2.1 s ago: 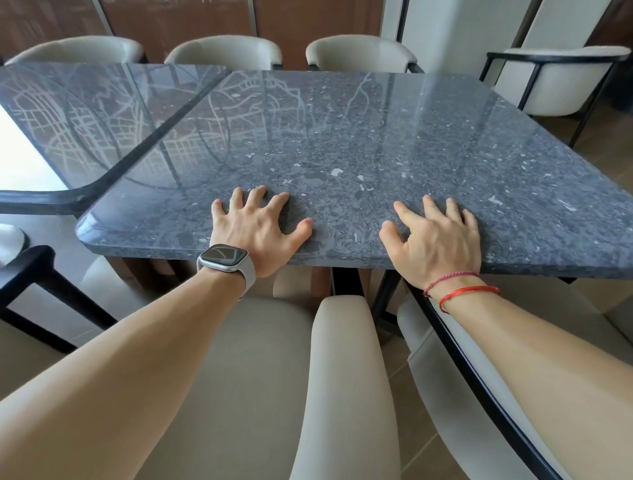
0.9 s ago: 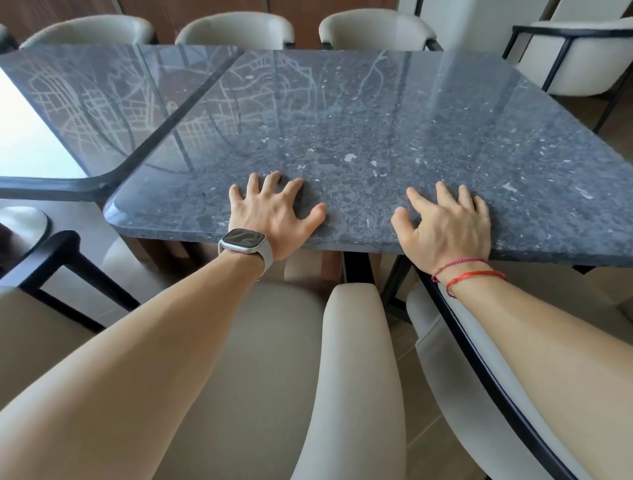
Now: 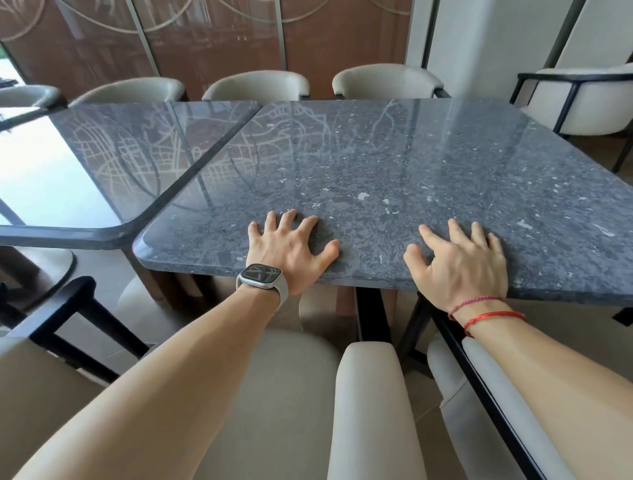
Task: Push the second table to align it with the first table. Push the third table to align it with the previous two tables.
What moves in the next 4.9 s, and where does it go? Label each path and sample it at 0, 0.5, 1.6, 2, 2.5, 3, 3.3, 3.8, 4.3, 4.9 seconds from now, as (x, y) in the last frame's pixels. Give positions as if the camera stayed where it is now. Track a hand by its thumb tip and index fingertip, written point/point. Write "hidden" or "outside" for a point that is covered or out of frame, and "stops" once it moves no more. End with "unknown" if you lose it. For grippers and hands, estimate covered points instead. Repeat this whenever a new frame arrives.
square gray stone-top table: (384, 176) (384, 171) (383, 162) (375, 147) (379, 130) (397, 119) stops
left hand: (336, 240)/(314, 220) (337, 233)/(315, 214) (336, 221)/(316, 205) (336, 223)/(315, 205) (337, 220)/(316, 201) (338, 213)/(322, 200) (317, 177)/(326, 174) unknown
right hand: (412, 247)/(422, 232) (409, 240)/(420, 226) (407, 227)/(417, 213) (408, 231)/(420, 216) (408, 232)/(420, 216) (399, 224)/(414, 206) (429, 187)/(431, 163) unknown

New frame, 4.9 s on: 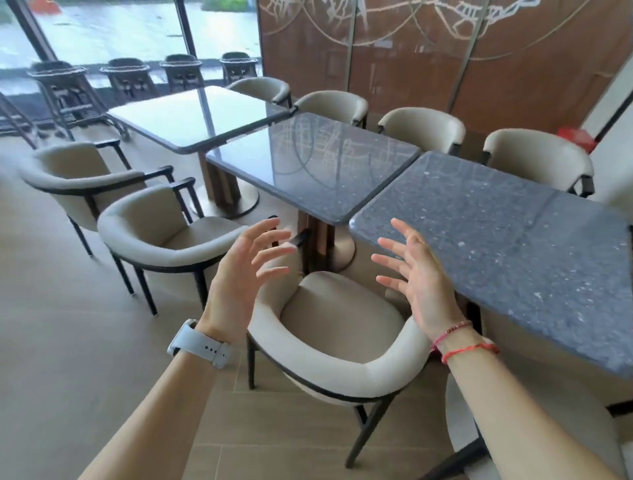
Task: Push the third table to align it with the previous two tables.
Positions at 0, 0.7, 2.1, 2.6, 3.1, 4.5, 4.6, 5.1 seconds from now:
left hand: (261, 235)/(279, 225) outside outside outside outside outside outside outside
right hand: (409, 238)/(390, 219) (3, 295)/(16, 277) outside outside outside outside outside outside

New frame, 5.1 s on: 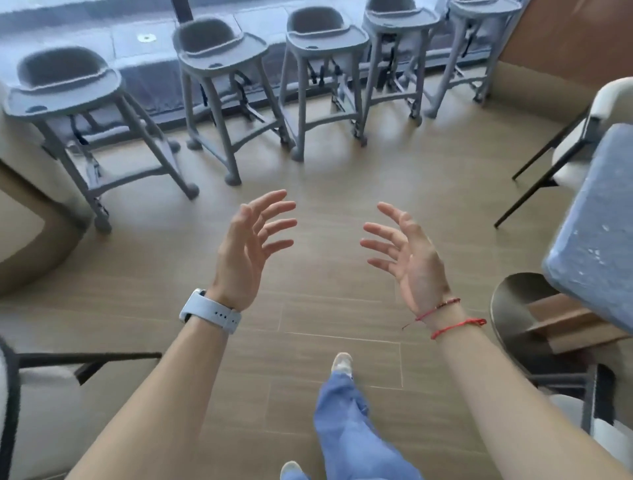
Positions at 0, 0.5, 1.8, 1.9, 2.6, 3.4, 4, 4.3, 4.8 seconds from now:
square gray stone-top table: (603, 228) (603, 228) (603, 228) (603, 228) (603, 228) (603, 228) outside outside outside
left hand: (256, 203)/(287, 196) (371, 62)/(379, 79) (585, 13)/(587, 50) (601, 26)/(605, 59) (625, 32)/(623, 79) (598, 123)/(603, 145) (603, 195)/(614, 210) (595, 214)/(621, 223) (596, 215)/(622, 223)
right hand: (403, 214)/(377, 204) (463, 96)/(442, 101) (621, 95)/(620, 103) outside/(632, 116) (598, 101)/(605, 116) (602, 139)/(605, 151) (594, 224)/(593, 238) (590, 232)/(604, 251) (591, 233)/(607, 252)

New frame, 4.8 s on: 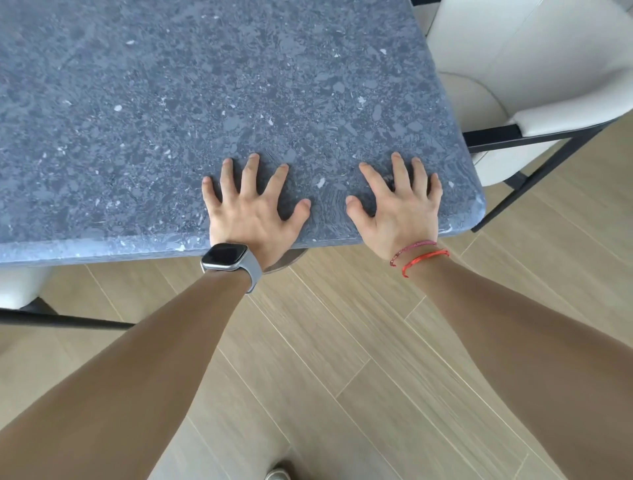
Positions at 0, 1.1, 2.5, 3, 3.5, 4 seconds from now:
square gray stone-top table: (218, 84) (221, 71) (231, 61) (228, 58) stops
left hand: (305, 200)/(280, 166) (306, 196)/(284, 166) (325, 170)/(300, 147) (329, 166)/(302, 145) (332, 171)/(299, 141) (332, 174)/(299, 143)
right hand: (352, 195)/(367, 168) (355, 195)/(364, 168) (372, 163)/(375, 140) (375, 159)/(377, 137) (375, 163)/(383, 140) (374, 164)/(384, 139)

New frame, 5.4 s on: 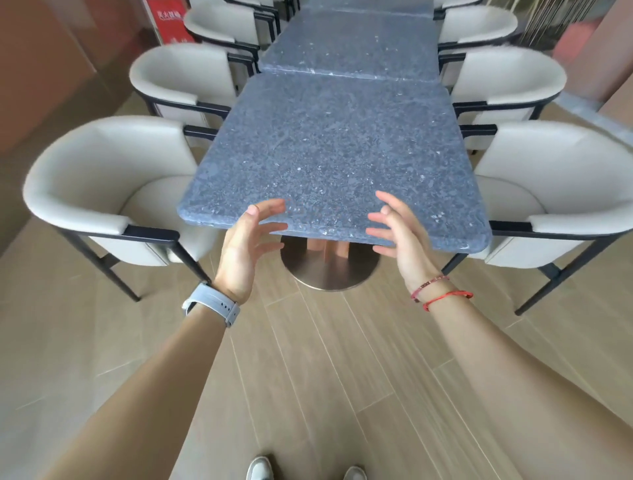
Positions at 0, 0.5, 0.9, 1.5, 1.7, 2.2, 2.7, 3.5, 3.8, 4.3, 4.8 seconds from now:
square gray stone-top table: (338, 144) (338, 144) (338, 144) (326, 147) (329, 148) (329, 150) (328, 151) (325, 146) stops
left hand: (257, 205)/(285, 204) (127, 204)/(168, 202) (188, 205)/(206, 206) (233, 203)/(233, 194) (241, 206)/(236, 193) (242, 205)/(234, 190) (243, 204)/(235, 191) (237, 196)/(231, 183) (236, 194)/(230, 181) (231, 187)/(228, 175) (231, 188)/(227, 175)
right hand: (381, 207)/(372, 192) (240, 214)/(245, 197) (245, 209)/(253, 199) (265, 208)/(275, 196) (262, 210)/(276, 196) (265, 210)/(280, 197) (268, 209)/(280, 198) (258, 203)/(273, 191) (256, 201)/(271, 189) (252, 195)/(268, 185) (252, 196)/(269, 185)

